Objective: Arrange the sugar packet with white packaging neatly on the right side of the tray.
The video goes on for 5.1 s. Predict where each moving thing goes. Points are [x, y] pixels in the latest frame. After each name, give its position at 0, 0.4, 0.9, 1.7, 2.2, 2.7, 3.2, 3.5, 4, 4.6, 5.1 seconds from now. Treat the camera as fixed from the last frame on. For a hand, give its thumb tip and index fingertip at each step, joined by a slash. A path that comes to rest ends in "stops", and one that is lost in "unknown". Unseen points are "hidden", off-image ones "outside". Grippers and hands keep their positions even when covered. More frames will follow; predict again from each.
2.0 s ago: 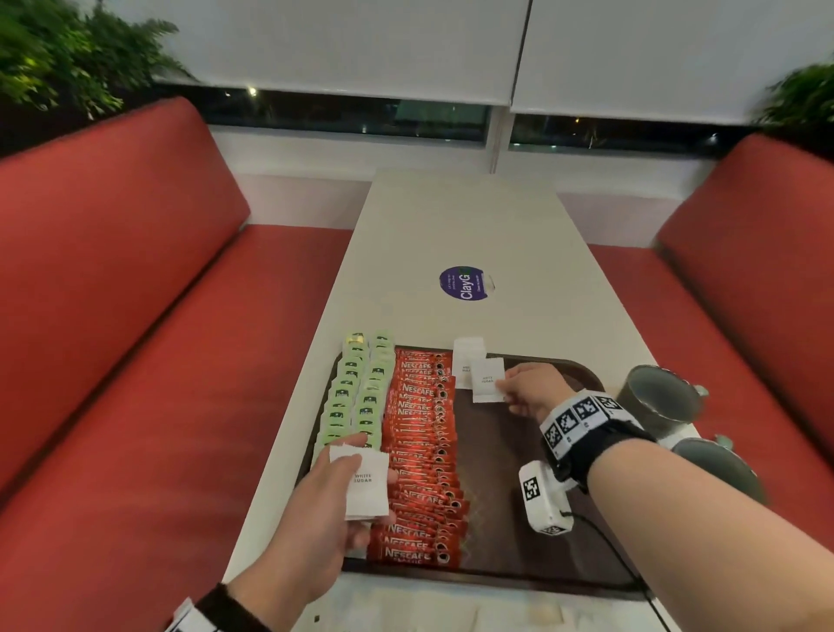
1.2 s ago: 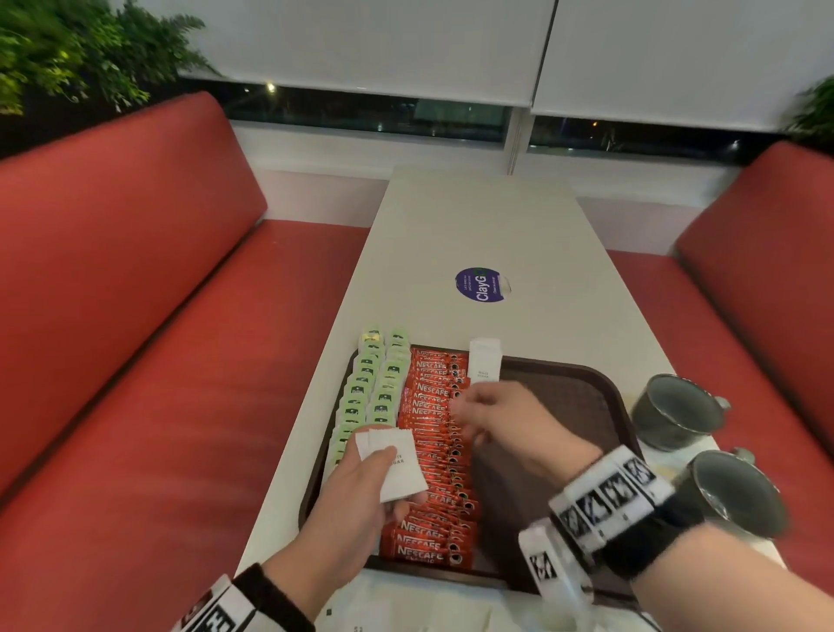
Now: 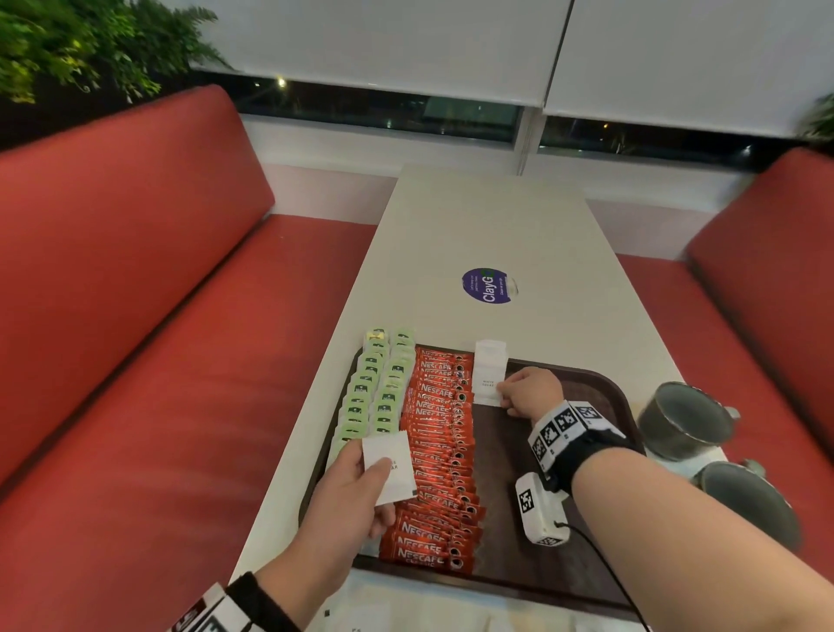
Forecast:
white sugar packet: [390, 466] [419, 452] [498, 386] [489, 392] stops
left hand: [387, 456]/[397, 442] [414, 449]/[420, 429] [369, 477]/[373, 464] outside outside outside outside outside outside outside outside
right hand: [501, 385]/[502, 388] [446, 436]/[449, 441] [509, 397]/[513, 404] [504, 405]/[502, 403] outside outside outside outside outside outside outside

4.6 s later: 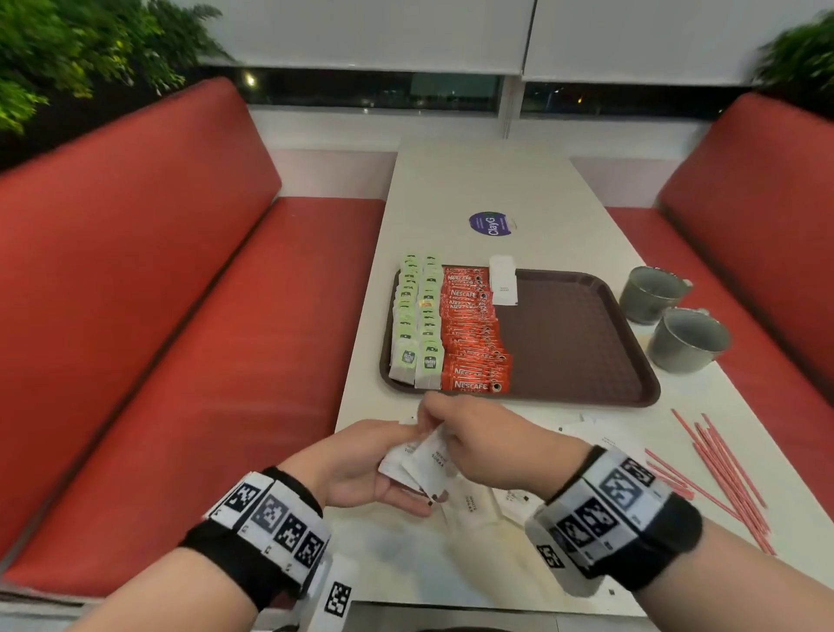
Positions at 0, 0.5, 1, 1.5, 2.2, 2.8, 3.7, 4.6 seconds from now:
white sugar packet: hidden [408, 449] [413, 446] [489, 421] [557, 367] [528, 275] [522, 272] hidden
white sugar packet: [433, 461] [347, 431] [346, 433] [456, 414] [460, 386] [463, 367] [473, 346] [504, 305]
white sugar packet: [399, 464] [404, 438] [409, 413] [414, 390] [516, 355] [450, 343] [457, 324] [455, 341]
left hand: [435, 426]/[452, 453] [362, 422]/[377, 417] [367, 422]/[375, 417] [449, 413]/[458, 396] [536, 386]/[536, 361] [468, 359]/[458, 344] [472, 339]/[461, 325] [449, 351]/[452, 343]
right hand: [450, 434]/[422, 429] [407, 461]/[418, 431] [426, 449]/[426, 430] [475, 412]/[476, 403] [536, 361]/[546, 355] [531, 284]/[538, 283] [492, 328]/[496, 332] [516, 305]/[517, 302]

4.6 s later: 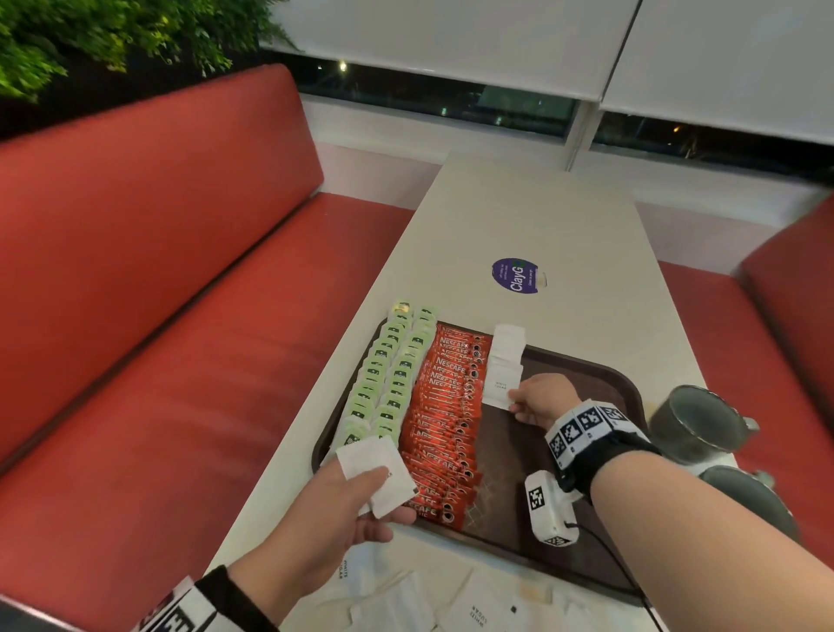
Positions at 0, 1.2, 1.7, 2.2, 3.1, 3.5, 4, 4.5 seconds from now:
white sugar packet: [379, 474] [511, 392] [500, 397] [500, 397] hidden hidden hidden hidden
white sugar packet: hidden [394, 459] [397, 455] [434, 443] [502, 401] stops
white sugar packet: hidden hidden hidden hidden [338, 581] [342, 582] [336, 590] [316, 578]
left hand: [384, 468]/[394, 454] [400, 456]/[410, 435] [401, 452]/[407, 432] [432, 457]/[437, 437] [285, 527]/[294, 520] [338, 574]/[345, 527] [331, 593]/[337, 548] [315, 611]/[317, 548]
right hand: [513, 394]/[513, 393] [525, 398]/[526, 397] [523, 390]/[517, 391] [442, 444]/[447, 453] [521, 394]/[513, 390] [454, 627]/[452, 616] outside outside

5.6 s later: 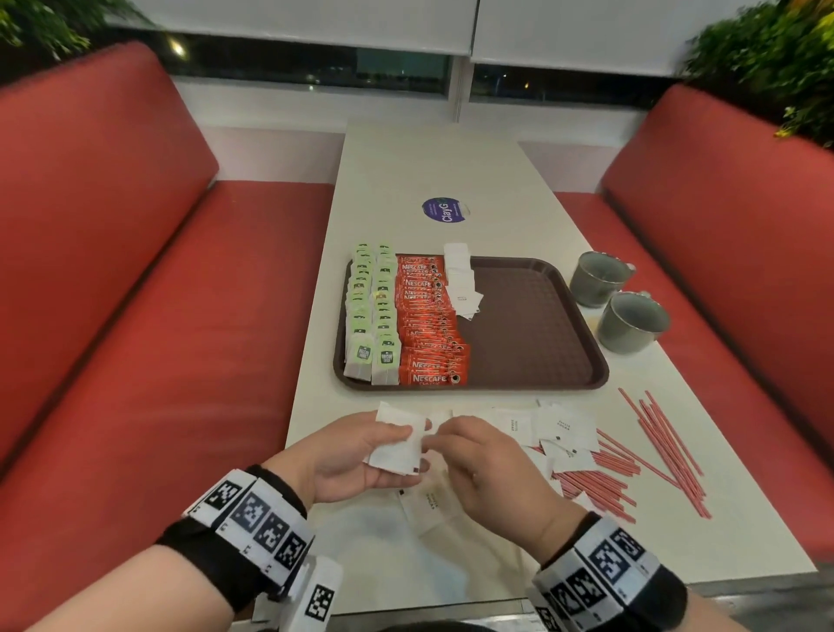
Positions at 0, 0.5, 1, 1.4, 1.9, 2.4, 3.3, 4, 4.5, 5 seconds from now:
white sugar packet: hidden [428, 494] [459, 470] [430, 424] [463, 368] [477, 335] [471, 290] [469, 298] [467, 306] [466, 307]
white sugar packet: [397, 439] [349, 448] [385, 431] hidden hidden hidden [393, 333] [389, 341] [382, 342] [383, 346]
left hand: [415, 431]/[430, 431] [371, 441]/[380, 432] [414, 453]/[413, 429] [454, 441]/[460, 427] [472, 355]/[480, 351] [480, 327]/[484, 323] [411, 330]/[414, 324] [407, 340]/[405, 333] [401, 338]/[398, 333] [401, 343]/[398, 338]
right hand: [448, 454]/[420, 442] [418, 518]/[441, 460] [466, 461]/[473, 463] [436, 417]/[440, 413] [464, 381]/[472, 382] [479, 346]/[489, 342] [481, 294]/[478, 292] [481, 301]/[480, 300] [458, 307]/[451, 273] [454, 308]/[460, 280]

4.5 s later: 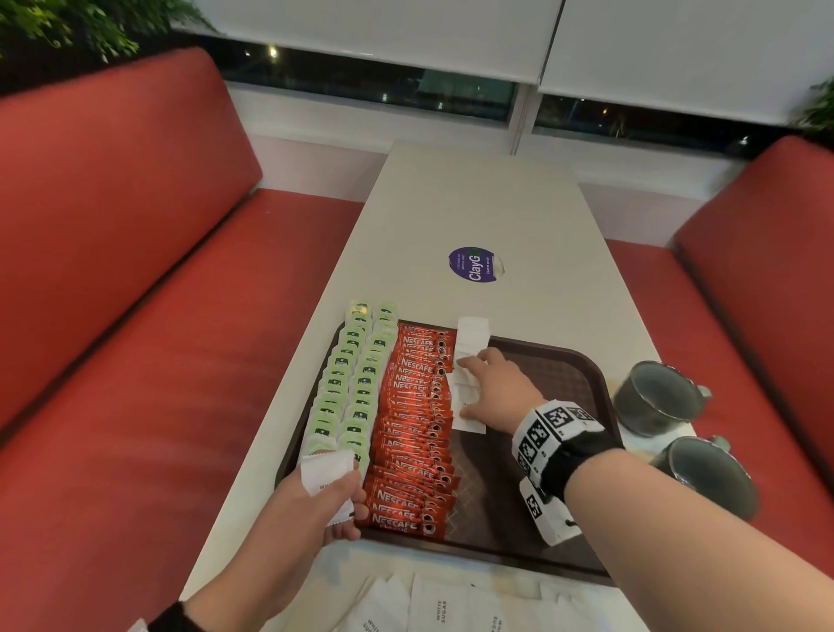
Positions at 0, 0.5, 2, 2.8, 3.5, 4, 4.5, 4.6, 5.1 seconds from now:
white sugar packet: [328, 478] [330, 481] [324, 483] [417, 471] [471, 424] [472, 417] hidden hidden hidden
white sugar packet: hidden hidden hidden [377, 455] [359, 485] [411, 467] [480, 440] [477, 442] [468, 466]
left hand: [358, 471]/[357, 461] [359, 476]/[358, 463] [355, 479]/[356, 464] [412, 456]/[413, 433] [360, 477]/[371, 454] [421, 465]/[428, 435] [299, 525]/[304, 516] [262, 558]/[268, 550] outside/[320, 618]
right hand: [459, 410]/[459, 359] [453, 411]/[469, 371] [490, 400]/[489, 389] [430, 460]/[440, 466] [486, 411]/[486, 412] [412, 473]/[419, 475] [496, 437]/[497, 434] [493, 441]/[496, 434] [473, 551]/[475, 538]

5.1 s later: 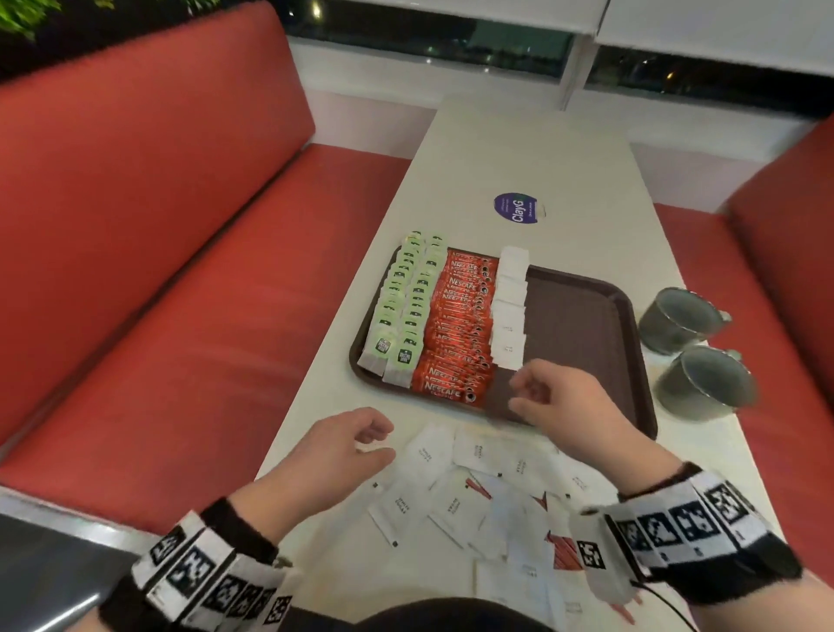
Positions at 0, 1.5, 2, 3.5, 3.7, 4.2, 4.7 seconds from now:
white sugar packet: [478, 451] [458, 447] [392, 420] [514, 351] [520, 348] hidden hidden
white sugar packet: [425, 455] [372, 412] hidden [445, 384] [467, 379] [514, 366] [507, 362]
white sugar packet: hidden [396, 458] [396, 458] [396, 458] [396, 458] [396, 458] [371, 453]
white sugar packet: hidden hidden hidden [519, 468] [519, 468] [519, 468] [502, 446]
left hand: [390, 445]/[391, 429] [375, 409]/[387, 404] [409, 421]/[426, 403] [444, 380]/[453, 369] [465, 376]/[476, 362] [375, 397]/[379, 394] [355, 452]/[354, 422]
right hand: [508, 394]/[511, 385] [464, 450]/[468, 448] [401, 424]/[407, 421] [503, 354]/[507, 363] [473, 389]/[486, 394] [527, 374]/[528, 377] [454, 409]/[450, 396]

